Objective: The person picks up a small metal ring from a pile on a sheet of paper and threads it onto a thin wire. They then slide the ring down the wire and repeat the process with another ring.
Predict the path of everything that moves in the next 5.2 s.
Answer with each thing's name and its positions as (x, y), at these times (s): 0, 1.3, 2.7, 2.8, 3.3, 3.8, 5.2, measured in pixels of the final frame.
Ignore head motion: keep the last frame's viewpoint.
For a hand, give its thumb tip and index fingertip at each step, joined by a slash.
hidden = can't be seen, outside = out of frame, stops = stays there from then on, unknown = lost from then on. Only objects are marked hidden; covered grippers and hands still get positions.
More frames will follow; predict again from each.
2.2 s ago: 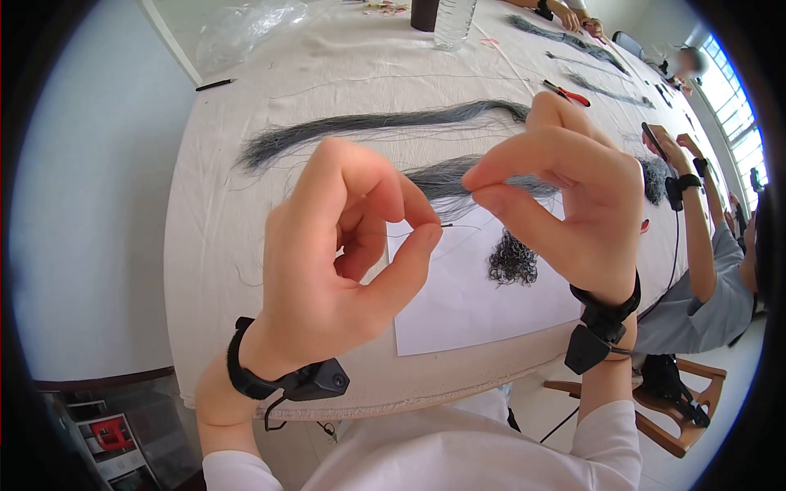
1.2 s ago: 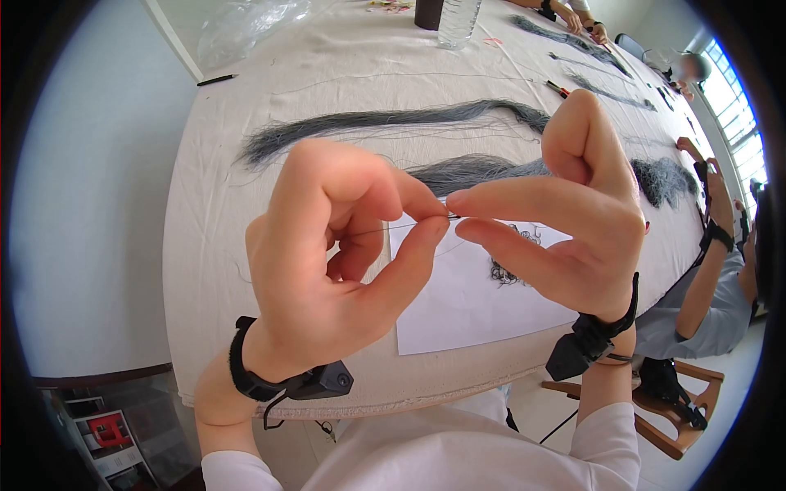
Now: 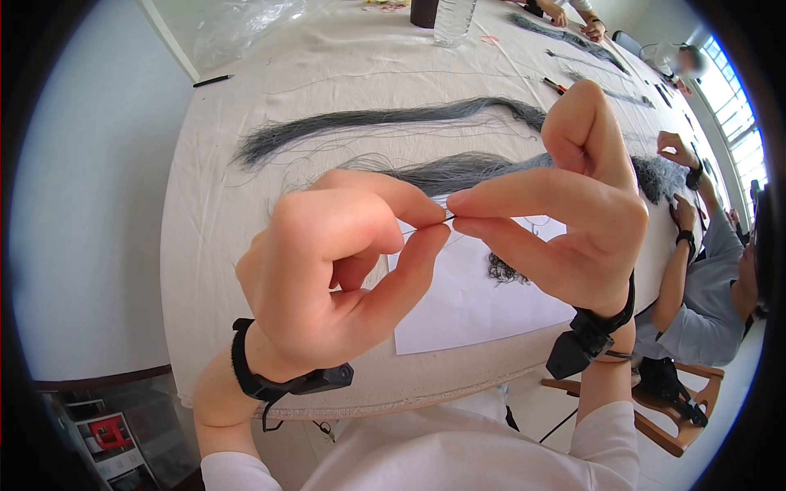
small dark metal fishhook: (448, 220) (448, 220) (417, 201) (417, 202) (441, 224) (425, 222) (488, 259)
thin gray line strand: (446, 221) (448, 222) (424, 214) (421, 215) (452, 229) (427, 233) (491, 257)
left hand: (413, 232)/(386, 225) (410, 234)/(388, 226) (392, 200)/(328, 183) (392, 202)/(330, 188) (410, 232)/(348, 236) (398, 232)/(311, 229) (400, 276)/(338, 288)
right hand: (477, 239)/(471, 193) (483, 232)/(472, 199) (455, 230)/(449, 220) (448, 241)/(449, 227) (482, 226)/(494, 214) (446, 243)/(444, 231) (498, 284)/(504, 195)

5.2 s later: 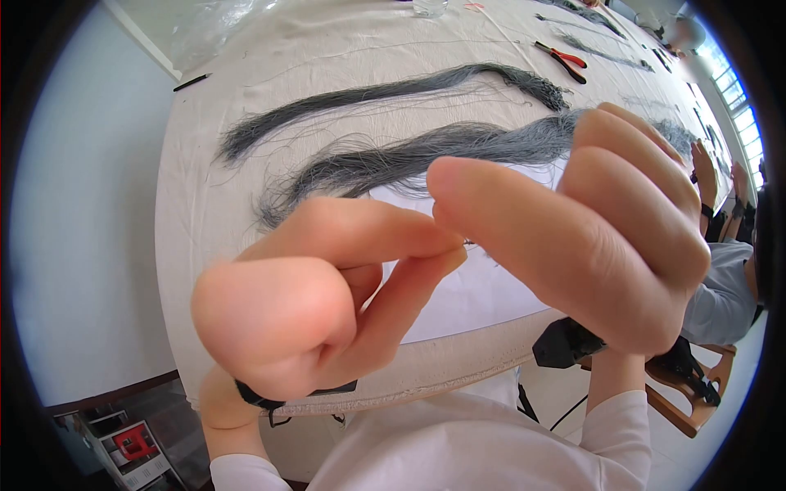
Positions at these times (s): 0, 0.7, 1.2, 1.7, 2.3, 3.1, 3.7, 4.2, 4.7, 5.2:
small dark metal fishhook: (467, 243) (430, 232) (439, 236) (427, 231) (459, 258) (368, 209) (370, 206) (337, 191) (360, 200) (395, 211)
thin gray line strand: (467, 242) (447, 253) (456, 217) (439, 250) (465, 247) (381, 233) (387, 244) (352, 213) (386, 241) (394, 255)
left hand: (367, 268)/(279, 292) (373, 249)/(267, 285) (387, 248)/(269, 291) (395, 247)/(284, 288) (405, 258)/(284, 297) (337, 244)/(210, 307) (335, 235)/(211, 304) (310, 224)/(176, 307) (334, 234)/(205, 316) (345, 227)/(228, 301)
right hand: (481, 273)/(471, 160) (517, 271)/(507, 265) (508, 189)/(505, 151) (495, 321)/(487, 282) (510, 231)/(499, 196) (443, 256)/(404, 259) (414, 363)/(436, 391) (458, 250)/(441, 175) (449, 300)/(411, 315) (445, 339)/(401, 326)

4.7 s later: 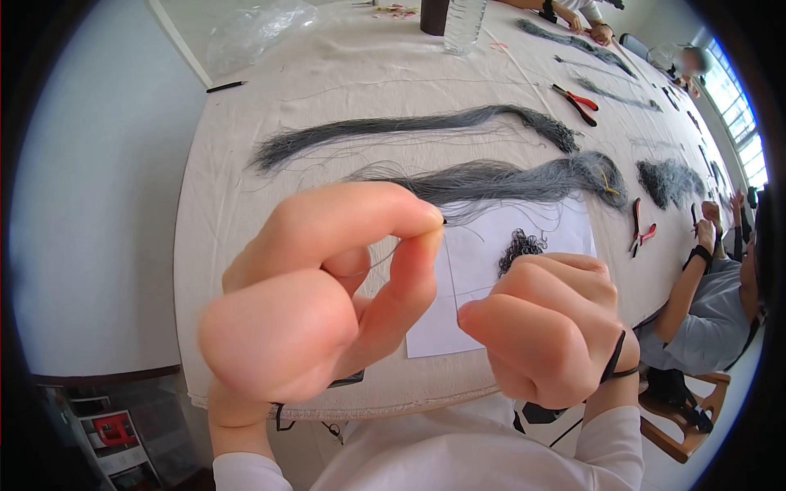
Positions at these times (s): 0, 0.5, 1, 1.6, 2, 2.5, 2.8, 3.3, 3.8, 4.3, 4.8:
small dark metal fishhook: (442, 222) (462, 233) (495, 253) (527, 277) (515, 283) (462, 239) (471, 240) (507, 289) (492, 271) (488, 260) (510, 298)
thin gray line strand: (448, 254) (452, 265) (493, 276) (520, 266) (500, 259) (455, 254) (462, 271) (512, 265) (482, 270) (477, 285) (510, 277)
left hand: (405, 246)/(322, 295) (412, 242)/(342, 284) (441, 238)/(384, 265) (499, 273)/(462, 303) (453, 284)/(460, 322) (410, 245)/(326, 303) (427, 249)/(367, 313) (446, 278)/(458, 319) (437, 266)/(375, 309) (448, 260)/(386, 313) (444, 293)/(447, 329)
right hand: (479, 308)/(462, 310) (474, 339)/(456, 317) (492, 343)/(492, 318) (512, 250)/(526, 201) (497, 208)/(493, 193) (470, 282)/(469, 271) (468, 342)/(469, 332) (526, 228)/(550, 211) (472, 258)/(468, 250) (493, 362)/(479, 337) (529, 237)/(543, 208)

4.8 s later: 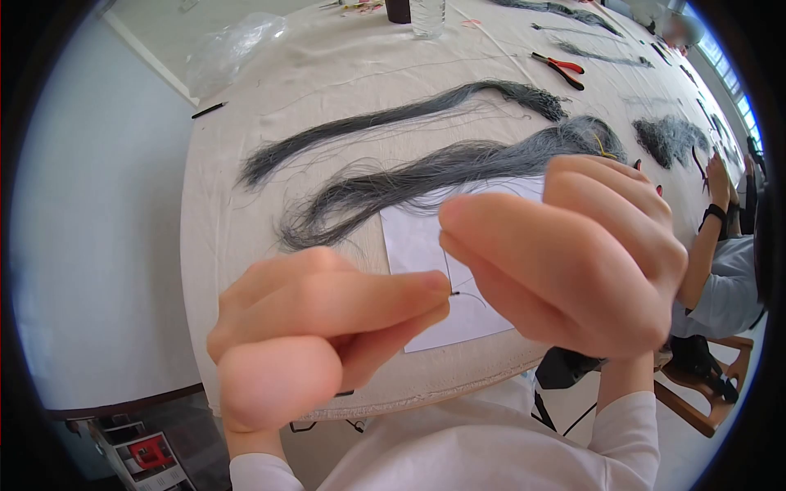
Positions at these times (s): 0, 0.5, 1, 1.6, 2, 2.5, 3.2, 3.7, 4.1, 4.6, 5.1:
small dark metal fishhook: (452, 293) (415, 282) (420, 273) (440, 288) (395, 254) (403, 263) (413, 276) (405, 260) (410, 255) (416, 250) (428, 249)
thin gray line strand: (448, 270) (423, 279) (418, 295) (429, 260) (397, 268) (406, 270) (418, 272) (405, 271) (412, 264) (419, 255) (444, 275)
left hand: (395, 291)/(346, 334) (373, 291)/(269, 357) (385, 269)/(305, 323) (395, 278)/(317, 337) (354, 254)/(282, 313) (416, 270)/(354, 312) (383, 274)/(268, 320) (360, 264)/(277, 310) (407, 259)/(328, 300) (378, 252)/(295, 301) (379, 261)/(299, 312)
right hand: (481, 221)/(470, 187) (440, 270)/(429, 261) (450, 345)/(425, 339) (457, 215)/(448, 201) (443, 303)/(400, 284) (464, 261)/(451, 233) (433, 241)/(416, 228) (433, 309)/(397, 293) (432, 271)/(441, 256) (453, 255)/(441, 222) (465, 250)/(447, 236)

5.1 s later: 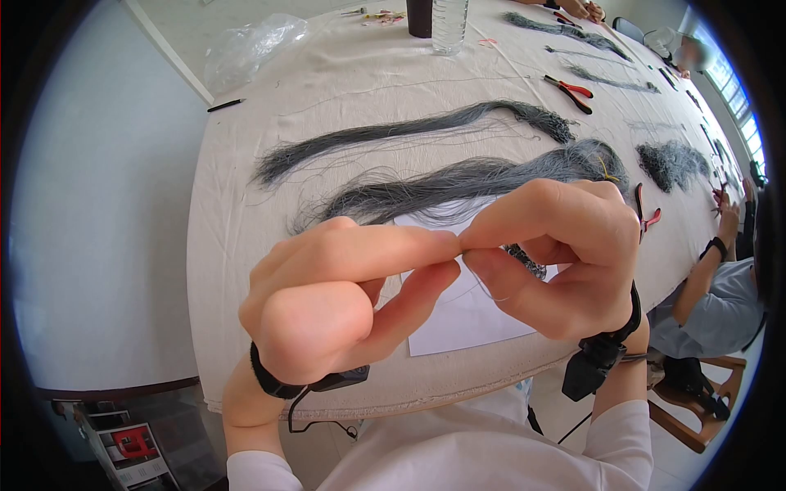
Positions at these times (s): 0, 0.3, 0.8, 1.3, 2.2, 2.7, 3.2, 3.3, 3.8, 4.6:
small dark metal fishhook: (461, 252) (449, 247) (438, 263) (440, 283) (458, 283) (439, 287) (465, 293) (465, 301) (468, 310) (455, 300)
thin gray line strand: (473, 275) (450, 256) (443, 273) (440, 288) (469, 262) (441, 287) (476, 311) (471, 322) (465, 279) (460, 284)
left hand: (410, 261)/(350, 299) (429, 250)/(343, 297) (402, 277)/(338, 327) (406, 285)/(361, 352) (423, 282)/(382, 311) (414, 305)/(334, 336) (427, 301)/(407, 324) (423, 298)/(399, 341) (437, 309)/(398, 349) (422, 306)/(341, 327)
right hand: (489, 255)/(477, 241) (469, 254)/(464, 236) (454, 316)/(452, 304) (446, 326)/(449, 311) (490, 227)/(500, 217) (465, 289)/(462, 275) (521, 363)/(516, 338) (500, 372)/(490, 356) (464, 220)/(454, 207) (450, 275)/(435, 274)

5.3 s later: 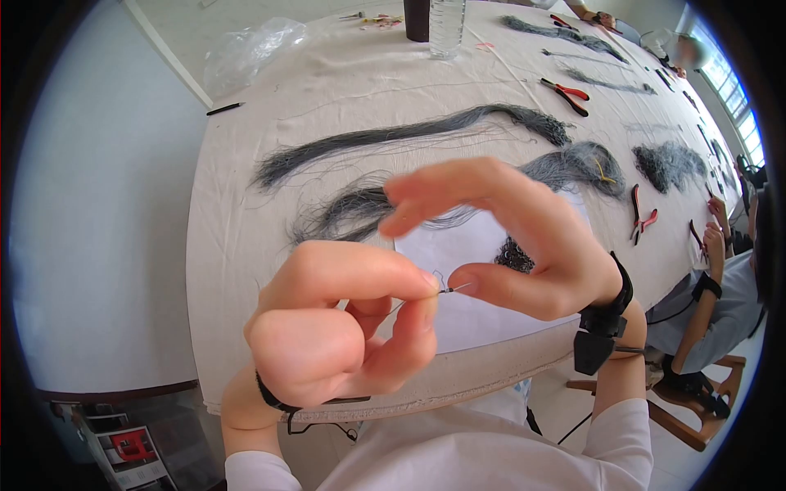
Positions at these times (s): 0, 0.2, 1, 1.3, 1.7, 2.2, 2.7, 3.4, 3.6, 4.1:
small dark metal fishhook: (443, 291) (449, 294) (438, 289) (457, 295) (449, 288) (445, 279) (466, 292) (453, 287) (457, 280) (447, 275)
thin gray line strand: (453, 288) (464, 286) (445, 273) (464, 277) (464, 298) (448, 291) (468, 287) (457, 269) (465, 262) (456, 278)
left hand: (422, 305)/(349, 323) (432, 305)/(355, 321) (422, 305)/(364, 328) (433, 302)/(384, 323) (428, 298)/(375, 324) (423, 286)/(385, 322) (434, 310)/(429, 327) (425, 290)/(361, 312) (435, 294)/(381, 314) (432, 289)/(373, 310)
right hand: (456, 275)/(417, 195) (462, 278)/(447, 282) (444, 262)/(445, 254) (467, 257)/(464, 241) (490, 310)/(497, 297) (484, 358)/(459, 315) (490, 282)/(493, 248) (472, 246)/(464, 227) (483, 248)/(476, 220) (478, 286)/(481, 257)

